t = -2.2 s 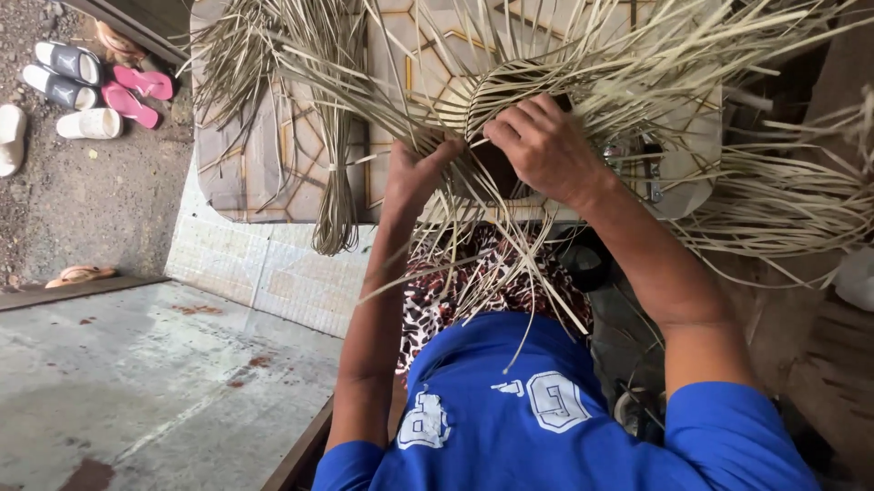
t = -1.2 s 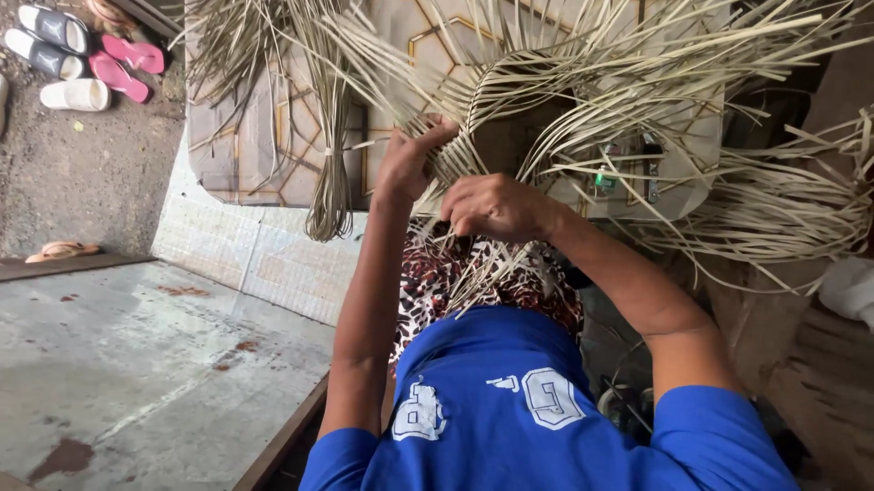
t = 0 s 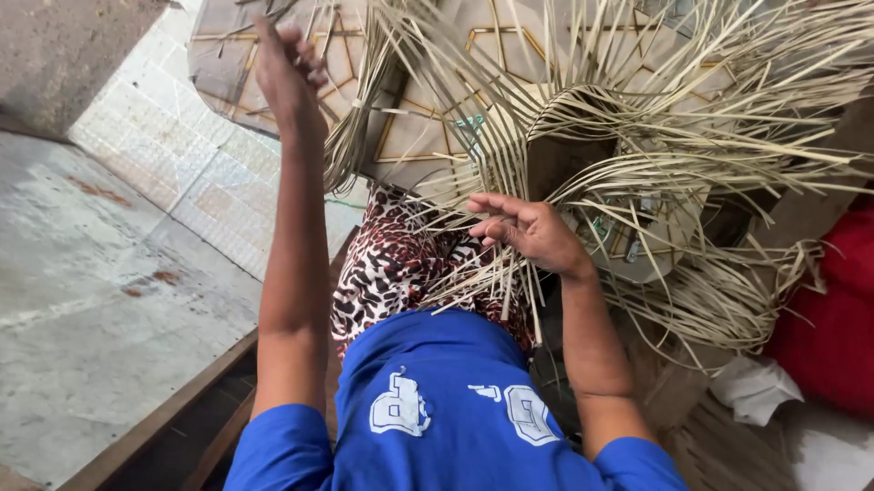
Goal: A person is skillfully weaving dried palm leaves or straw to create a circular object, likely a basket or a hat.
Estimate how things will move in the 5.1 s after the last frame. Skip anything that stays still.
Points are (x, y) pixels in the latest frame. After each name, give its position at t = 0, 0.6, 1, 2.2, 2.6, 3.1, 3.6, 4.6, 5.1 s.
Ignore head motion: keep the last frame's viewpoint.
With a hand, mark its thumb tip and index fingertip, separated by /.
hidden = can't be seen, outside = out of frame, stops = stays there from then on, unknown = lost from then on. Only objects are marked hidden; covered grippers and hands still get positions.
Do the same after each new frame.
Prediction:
thin dark straw strip: hidden hidden hidden (309, 93) (452, 229) (498, 212) (617, 179) (491, 161) (609, 155)
left hand: (256, 25)/(298, 34) (474, 161)/(470, 170) (364, 140)/(335, 124) (322, 120)/(321, 107) (461, 243)/(464, 243) (458, 254)/(462, 257) (381, 227)/(388, 218) (402, 205)/(411, 200) (358, 194)/(361, 182)
right hand: (489, 230)/(475, 195) (467, 246)/(456, 224) (464, 243)/(450, 220) (456, 254)/(444, 232) (474, 235)/(448, 234) (553, 176)/(543, 172) outside/(858, 151) (573, 124)/(576, 138) outside/(846, 107)

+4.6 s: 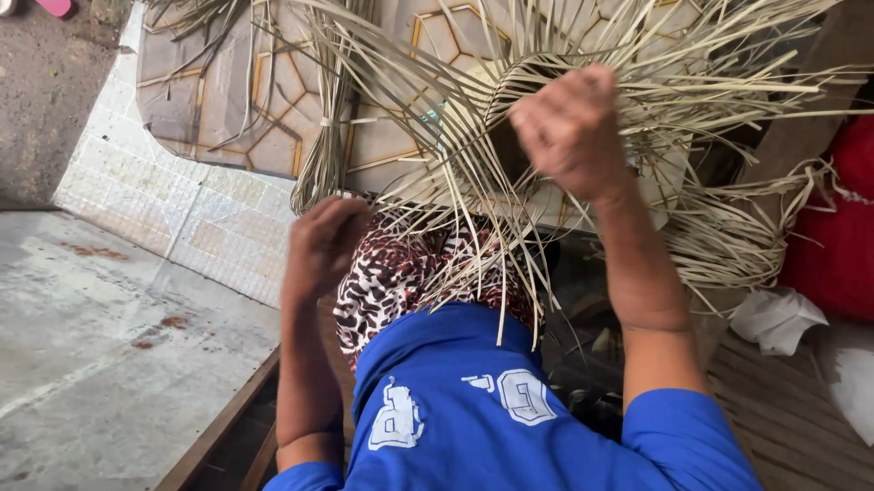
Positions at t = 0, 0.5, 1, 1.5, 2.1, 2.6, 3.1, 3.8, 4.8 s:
thin dark straw strip: (444, 157) (561, 127) (427, 150) (394, 158) (426, 129) hidden hidden hidden hidden
thin pale straw strip: hidden hidden hidden hidden hidden hidden (228, 131) (200, 174) (329, 182)
left hand: (366, 220)/(373, 214) (321, 216)/(321, 204) (384, 172)/(389, 170) (305, 216)/(310, 210) (228, 240)/(233, 234) (167, 197)/(168, 199) (240, 168)/(246, 169) (226, 186)/(230, 186) (324, 188)/(323, 183)
right hand: (519, 102)/(525, 114) (821, 9)/(789, 27) (475, 127)/(474, 123) (482, 109)/(482, 107) (632, 14)/(635, 24) (647, 24)/outside (527, 137)/(534, 129) (382, 277)/(367, 258) (332, 185)/(333, 186)

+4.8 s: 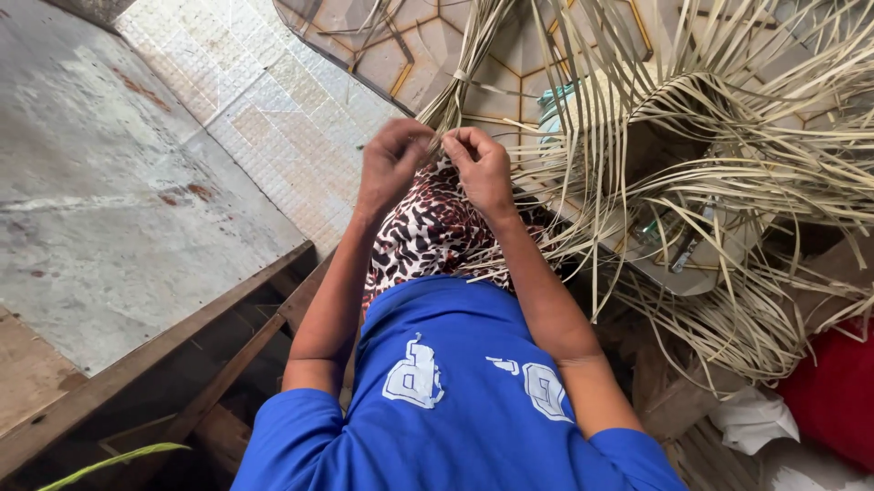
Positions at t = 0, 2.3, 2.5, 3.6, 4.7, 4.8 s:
thin pale straw strip: (440, 136) (609, 163) (589, 159) (578, 169) (568, 146) (606, 161)
left hand: (433, 141)/(432, 135) (442, 124)/(451, 116) (540, 166)/(550, 167) (569, 183)/(567, 199) (348, 178)/(352, 193) (479, 193)/(492, 182)
right hand: (443, 141)/(440, 142) outside (634, 172)/(628, 152) (599, 172)/(583, 162) (756, 133)/(762, 121) (722, 155)/(727, 122)

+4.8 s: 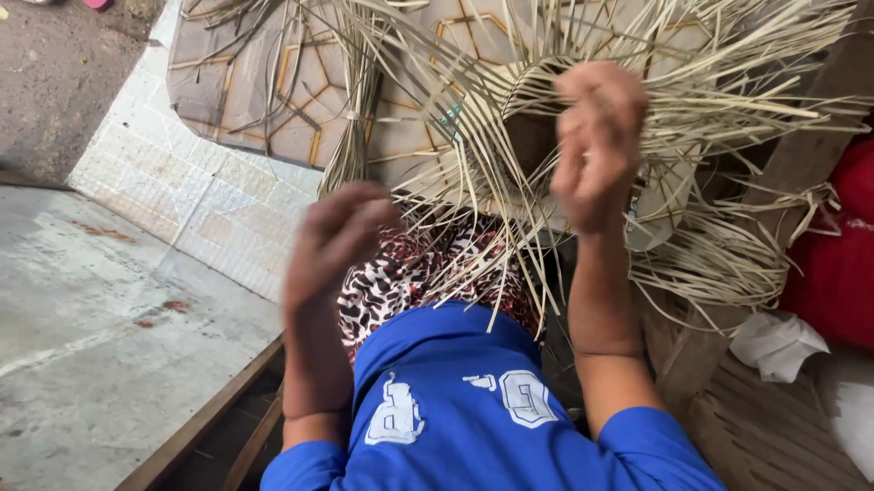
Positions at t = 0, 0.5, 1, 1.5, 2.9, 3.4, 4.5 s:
thin pale straw strip: (478, 147) (437, 155) (395, 152) (454, 159) (461, 152) (540, 120) (740, 133)
left hand: (381, 213)/(392, 200) (433, 167)/(436, 180) (247, 226)/(245, 230) (446, 170)/(445, 176) (420, 169)/(422, 174) (254, 171)/(254, 178) (251, 192)/(254, 184)
right hand: (576, 107)/(558, 80) (449, 144)/(436, 142) (509, 103)/(500, 108) (470, 148)/(466, 149) (513, 134)/(502, 136) (808, 89)/(788, 96) (826, 139)/(806, 139)

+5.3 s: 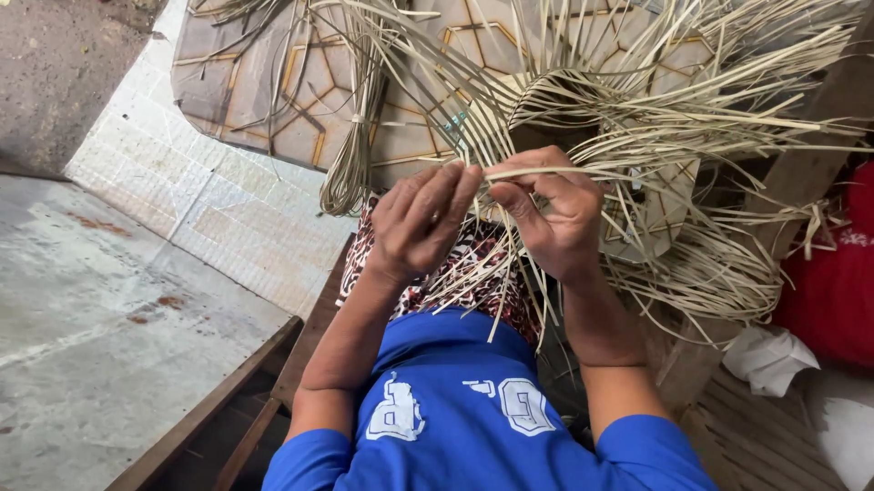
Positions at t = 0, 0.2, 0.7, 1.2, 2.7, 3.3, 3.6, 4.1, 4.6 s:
partly woven straw basket: (549, 134) (549, 134) (549, 134) (549, 134) (549, 134) (549, 134) (549, 134) (540, 130) (529, 133)
thin pale straw strip: (546, 170) (533, 153) (519, 150) (587, 96) (530, 104) (501, 119) (499, 118) (481, 132) (461, 149)
left hand: (460, 186)/(482, 176) (465, 177)/(480, 169) (450, 172)/(453, 172) (334, 200)/(334, 202) (370, 213)/(372, 202) (448, 155)/(449, 152) (443, 153)/(445, 163) stops
right hand: (491, 187)/(490, 186) (492, 175)/(490, 180) (465, 167)/(471, 167) (546, 102)/(546, 113) (508, 111)/(511, 110) (504, 115)/(506, 114) (501, 115)/(505, 112) (493, 159)/(488, 126) (448, 144)/(448, 135)

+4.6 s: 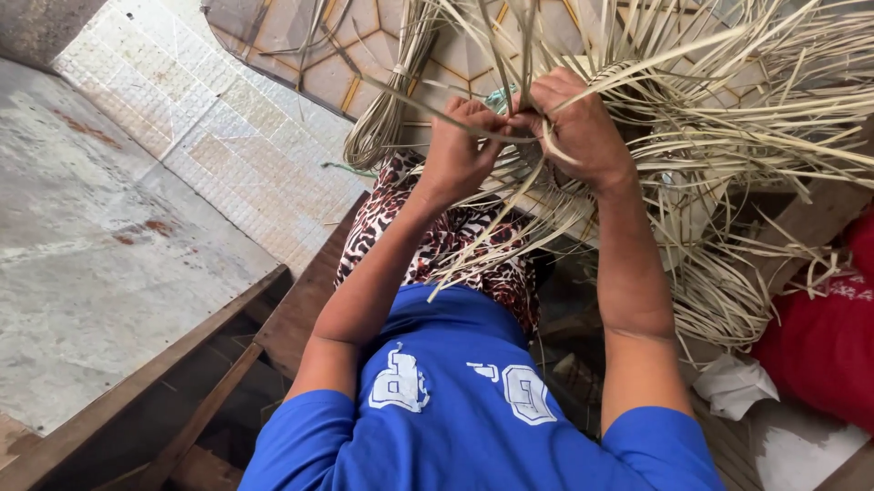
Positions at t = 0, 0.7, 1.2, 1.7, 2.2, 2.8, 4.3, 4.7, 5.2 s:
left hand: (507, 132)/(507, 140) (498, 145)/(492, 147) (414, 177)/(418, 168) (498, 135)/(499, 131) (493, 136)/(505, 136) (512, 139)/(522, 140) (530, 124)/(531, 124) (521, 124)/(531, 132) (533, 114)/(536, 133)
right hand: (514, 119)/(517, 111) (515, 127)/(517, 115) (516, 124)/(523, 116) (514, 124)/(518, 118) (512, 123)/(517, 111) (501, 134)/(516, 124) (548, 105)/(539, 118) (538, 116)/(543, 119) (541, 113)/(542, 109)

